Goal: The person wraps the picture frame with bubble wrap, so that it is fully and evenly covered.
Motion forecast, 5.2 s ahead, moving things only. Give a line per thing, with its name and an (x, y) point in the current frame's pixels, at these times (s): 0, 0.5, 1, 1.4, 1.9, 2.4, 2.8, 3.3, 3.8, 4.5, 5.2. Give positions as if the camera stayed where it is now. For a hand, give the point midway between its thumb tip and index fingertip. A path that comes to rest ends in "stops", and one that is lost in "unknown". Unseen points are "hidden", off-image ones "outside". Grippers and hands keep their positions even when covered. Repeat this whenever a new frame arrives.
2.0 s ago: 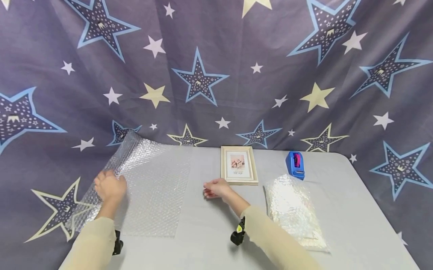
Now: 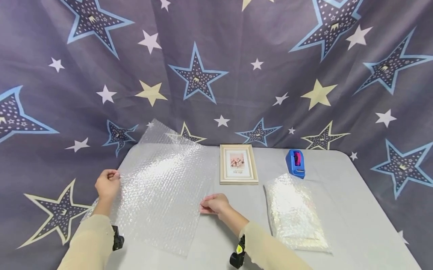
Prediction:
clear bubble wrap sheet: (157, 188) (158, 176) (160, 178) (160, 181) (166, 189) stops
light wooden picture frame: (238, 164) (238, 164) (238, 164) (238, 164) (238, 164) (238, 164) (238, 164) (240, 159) (232, 153) (189, 167) (165, 181)
left hand: (113, 173) (113, 159) (120, 163) (121, 161) (152, 153) (211, 157) (216, 166) (219, 160) (208, 154) (165, 170) (142, 186)
right hand: (197, 201) (194, 192) (195, 193) (198, 191) (224, 173) (250, 159) (250, 166) (253, 164) (244, 158) (203, 171) (180, 183)

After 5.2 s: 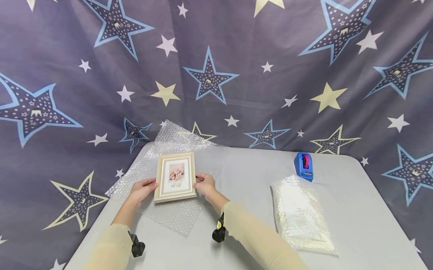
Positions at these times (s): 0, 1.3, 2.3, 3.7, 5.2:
clear bubble wrap sheet: (173, 178) (173, 178) (173, 178) (173, 178) (191, 175)
light wooden picture frame: (176, 177) (189, 179) stops
left hand: (154, 181) (166, 182) stops
right hand: (190, 180) (202, 182) (203, 181) (203, 181) (204, 203)

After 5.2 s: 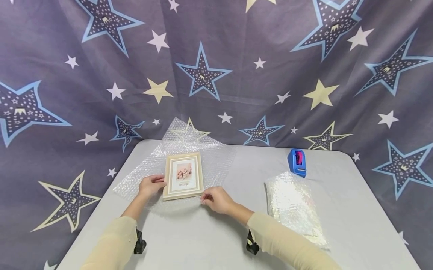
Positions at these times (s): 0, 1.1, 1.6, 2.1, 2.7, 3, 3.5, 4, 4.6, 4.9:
left hand: (161, 180) (163, 178) (165, 183) (165, 184) (165, 183) (165, 183) (164, 183) (160, 153) (159, 147) (162, 148)
right hand: (198, 201) (198, 182) (199, 182) (195, 186) (195, 189) stops

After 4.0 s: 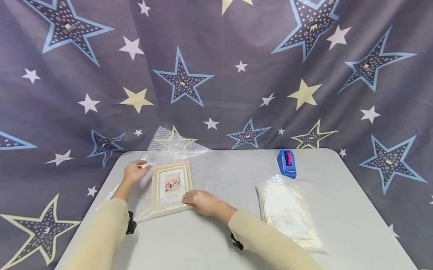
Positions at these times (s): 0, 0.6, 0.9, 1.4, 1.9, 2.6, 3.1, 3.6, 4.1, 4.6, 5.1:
left hand: (145, 164) (143, 158) (147, 159) (158, 156) (160, 150) (161, 155) (163, 190) (163, 197) (165, 195) (163, 195) (165, 199)

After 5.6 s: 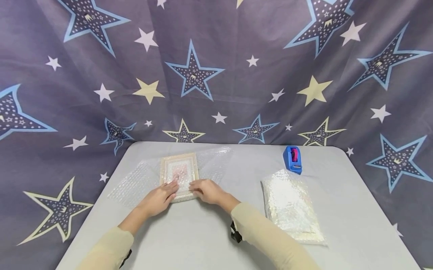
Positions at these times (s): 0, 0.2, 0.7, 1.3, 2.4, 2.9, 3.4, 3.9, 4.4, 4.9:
clear bubble wrap sheet: (178, 175) (178, 175) (178, 176) (179, 176) (186, 182) (184, 183) stops
left hand: (173, 189) (173, 189) (173, 190) (173, 190) (186, 196) (186, 196) (186, 192) (189, 189) (188, 184) (187, 147)
right hand: (188, 189) (192, 180) (222, 169) (211, 170) (205, 173) (192, 182) (197, 185) (197, 184) (197, 188) (199, 189)

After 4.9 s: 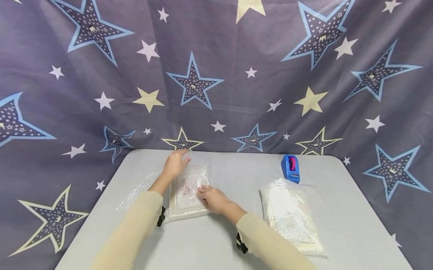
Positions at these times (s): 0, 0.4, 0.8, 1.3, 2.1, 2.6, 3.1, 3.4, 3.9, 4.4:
left hand: (186, 155) (178, 159) (175, 164) (175, 162) (143, 173) (117, 199) (118, 206) (121, 206) (126, 192) (166, 177)

